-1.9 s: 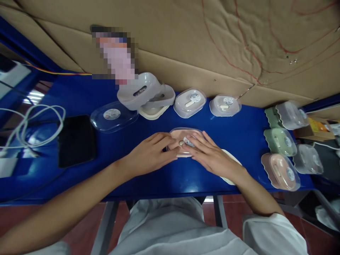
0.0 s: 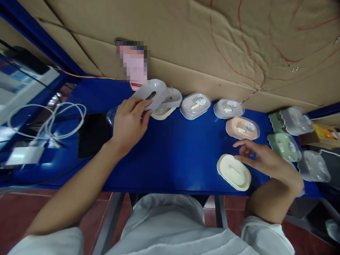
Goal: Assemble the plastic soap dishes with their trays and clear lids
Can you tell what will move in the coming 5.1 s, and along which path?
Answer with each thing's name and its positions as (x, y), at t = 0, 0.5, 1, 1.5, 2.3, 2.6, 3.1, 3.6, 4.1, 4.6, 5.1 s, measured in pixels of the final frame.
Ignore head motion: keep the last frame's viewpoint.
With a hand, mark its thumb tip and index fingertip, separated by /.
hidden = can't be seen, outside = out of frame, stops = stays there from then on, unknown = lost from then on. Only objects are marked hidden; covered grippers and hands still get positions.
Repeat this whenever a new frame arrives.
gray oval soap tray: (150, 96) (187, 123) (182, 118) (186, 135) (184, 139) (185, 138) (182, 138) (182, 138) (184, 140) stops
cream oval base: (234, 172) (192, 140) (180, 139) (184, 152) hidden hidden hidden hidden hidden hidden hidden
clear oval lid with sticker: hidden (159, 96) (159, 96) (159, 96) (159, 96) (160, 96) (160, 98) (163, 118) (184, 135) (184, 136) (188, 138)
left hand: (151, 111)/(153, 102) (172, 139)/(184, 137) (167, 133)/(178, 128) (174, 148)/(184, 148) (173, 142)/(181, 136) (159, 116)/(160, 100) (167, 116)/(161, 108) (167, 128)/(162, 121) (178, 149)/(179, 140) (176, 150)/(177, 148) (179, 153)/(185, 143)
right hand: (231, 157)/(228, 147) (211, 158)/(202, 152) (190, 160)/(184, 150) (198, 151)/(193, 142) (193, 153)/(189, 147) (195, 152)/(191, 146) (192, 154)/(188, 146) (194, 150)/(203, 130) (194, 151)/(191, 141) (194, 152)/(188, 147) (194, 155)/(191, 144)

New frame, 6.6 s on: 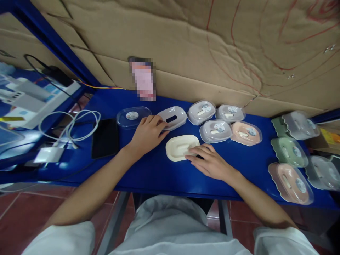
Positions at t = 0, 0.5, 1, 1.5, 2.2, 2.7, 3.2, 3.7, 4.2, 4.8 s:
gray oval soap tray: (172, 118) (182, 139) (181, 142) (183, 148) (178, 138) (175, 126) (178, 129) (179, 133) (183, 134) (179, 136)
cream oval base: (182, 147) (181, 153) (182, 155) hidden hidden hidden hidden hidden hidden hidden
clear oval lid with sticker: (133, 116) (133, 116) (133, 116) (143, 118) (179, 140) (178, 132) (179, 131) (180, 132) (182, 132) (179, 134)
left hand: (168, 130)/(168, 124) (173, 153)/(173, 153) (176, 161)/(179, 158) (140, 128)/(143, 116) (178, 162)/(180, 149) (173, 154)/(176, 149) (175, 147)/(177, 144) (175, 145)/(180, 140) (176, 147)/(184, 130) (176, 149)/(185, 135)
right hand: (194, 162)/(186, 157) (196, 158)/(190, 147) (195, 157)/(188, 153) (195, 161)/(189, 156) (194, 156)/(187, 147) (197, 152)/(186, 146) (195, 151)/(188, 138) stops

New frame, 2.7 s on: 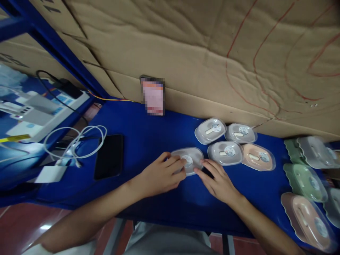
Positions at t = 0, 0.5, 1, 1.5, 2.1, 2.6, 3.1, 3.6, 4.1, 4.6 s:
clear oval lid with sticker: (226, 152) (226, 152) (226, 152) (226, 152) (226, 152) (225, 152) (225, 148) (219, 160) stops
gray oval soap tray: (188, 161) (187, 157) (188, 157) (190, 157) (188, 159) (182, 150) (183, 151) (185, 154) stops
clear oval lid with sticker: (188, 160) (189, 159) (190, 160) (192, 161) (189, 165) (181, 152) (171, 139) stops
clear oval lid with sticker: (211, 129) (211, 129) (211, 129) (211, 129) (211, 129) (211, 129) (211, 129) (203, 128) (212, 126) (212, 126)
clear oval lid with sticker: (242, 132) (242, 132) (242, 132) (242, 132) (242, 132) (242, 132) (242, 132) (242, 132) (237, 130) (243, 125)
left hand: (179, 178)/(183, 173) (182, 171)/(184, 167) (182, 169)/(188, 164) (183, 170)/(193, 153) (183, 173)/(194, 159) (177, 157)/(180, 144) (183, 163)/(185, 155) (183, 167)/(189, 162) (181, 162)/(187, 160) (182, 166)/(188, 165)
right hand: (205, 176)/(193, 169) (202, 174)/(196, 163) (202, 175)/(197, 162) (202, 175)/(198, 163) (202, 176)/(196, 166) (229, 166)/(231, 149) (232, 147)/(223, 137) (210, 131)/(206, 123) (241, 140)/(236, 127) (242, 142)/(238, 134)

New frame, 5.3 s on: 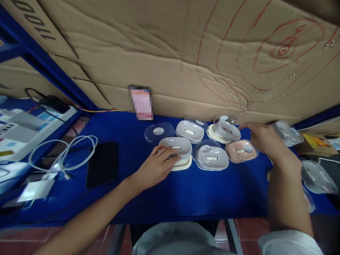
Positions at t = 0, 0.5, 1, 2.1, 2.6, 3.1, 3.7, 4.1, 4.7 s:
pink oval soap tray: (242, 152) (237, 152) (236, 151) (247, 156) stops
clear lid of pink oval dish: (243, 149) (242, 148) (259, 147) stops
gray oval soap tray: (212, 158) (212, 158) (212, 158) (212, 158) (209, 157) (210, 150) (211, 159) stops
clear oval lid with sticker: (208, 150) (208, 150) (208, 150) (205, 151) (217, 142) stops
gray oval soap tray: (227, 130) (227, 130) (227, 130) (227, 130) (227, 130) (227, 130) (227, 130) (225, 128) (237, 129)
left hand: (172, 161)/(180, 161) (175, 162)/(179, 162) (175, 164)/(179, 164) (177, 169)/(184, 165) (179, 172)/(184, 168) (179, 172)/(182, 168) (178, 167)/(179, 168) stops
right hand: (251, 134)/(239, 128) (239, 149)/(238, 139) (232, 157)/(228, 150) (209, 166)/(203, 152) (208, 166)/(205, 160) (213, 157)/(207, 150) (190, 138)/(187, 132) (217, 128)/(212, 128) (233, 139)/(225, 136)

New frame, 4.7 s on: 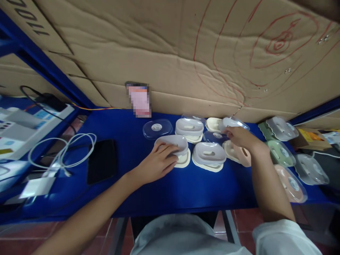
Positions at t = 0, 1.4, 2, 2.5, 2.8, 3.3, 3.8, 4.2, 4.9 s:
gray oval soap tray: (172, 145) (149, 148) stops
cream oval base: (182, 159) (181, 156) (177, 167) stops
gray oval soap tray: (234, 125) (241, 134) stops
pink scalloped soap tray: (291, 184) (274, 175) (193, 141) (186, 133) (200, 120) (216, 125) stops
clear lid of pink scalloped dish: (293, 184) (281, 176) (208, 123) (201, 123) (198, 123) (192, 123) (192, 123) hidden hidden
cream scalloped base: hidden hidden hidden (187, 140) (186, 132) (184, 134) (186, 135) (182, 137) (182, 137)
green scalloped soap tray: (281, 153) (281, 153) (281, 153) (281, 153) (281, 153) (281, 153) (280, 158) (232, 149) (186, 141)
clear lid of green scalloped dish: (284, 152) (284, 152) (284, 152) (284, 152) (284, 152) (284, 152) (284, 158) (238, 148) (208, 134)
left hand: (174, 162)/(176, 163) (176, 164)/(183, 164) (188, 143)/(180, 118) (183, 142)/(173, 118) (178, 142)/(178, 126) (181, 146)/(185, 139) (185, 149)/(189, 144) (199, 168)/(189, 131) (192, 153)/(181, 127)
right hand: (230, 135)/(223, 133) (273, 179)/(289, 166) (208, 129)/(204, 115) (190, 139)/(181, 131) (202, 126)/(197, 120) (281, 155)/(292, 146) (275, 159)/(287, 156) (234, 166)/(247, 147) (196, 156)/(191, 143)

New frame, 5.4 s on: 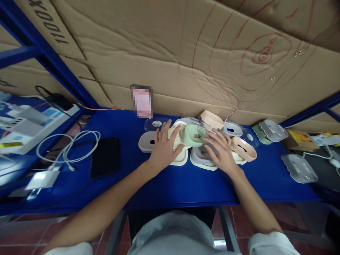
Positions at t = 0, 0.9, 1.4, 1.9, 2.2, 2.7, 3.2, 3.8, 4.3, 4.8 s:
green scalloped soap tray: (194, 135) (206, 156) (199, 157) stops
clear lid of green scalloped dish: (209, 133) (217, 138) stops
cream scalloped base: (177, 136) (175, 150) stops
gray scalloped soap tray: (299, 168) (256, 152) (181, 131) (174, 124) (190, 107) (200, 114) (200, 114) (200, 114) hidden hidden
clear lid of gray scalloped dish: (302, 167) (260, 153) (196, 118) (199, 125) (200, 128) (200, 128) (200, 128) hidden hidden hidden
cream scalloped base: hidden hidden (174, 143) (168, 134) (176, 126) (174, 128) (175, 127) (179, 132) (183, 135) (183, 135)
gray scalloped soap tray: (273, 130) (273, 130) (273, 130) (273, 130) (273, 130) (273, 130) (271, 130) (186, 132) (175, 123) (189, 109)
clear lid of gray scalloped dish: (276, 129) (276, 129) (276, 129) (276, 129) (276, 129) (276, 129) (273, 127) (188, 128) (197, 117) (200, 124)
cream scalloped base: hidden hidden hidden hidden hidden hidden hidden (186, 143) (175, 132) (173, 123)
left hand: (182, 144)/(180, 126) (200, 171)/(206, 156) (187, 144)/(172, 117) (174, 130)/(163, 114) (175, 133)/(164, 113) (175, 136)/(174, 126) (176, 136)/(177, 134) (187, 149)/(172, 114) (174, 130)/(160, 112) (173, 130)/(162, 111)
right hand: (207, 146)/(202, 140) (248, 165)/(270, 152) (198, 130)/(199, 113) (180, 133)/(172, 128) (195, 117)/(191, 113) (280, 120)/(292, 112) (265, 128)/(275, 126) (194, 141)/(185, 123) (189, 123)/(185, 111) (200, 111)/(195, 115)

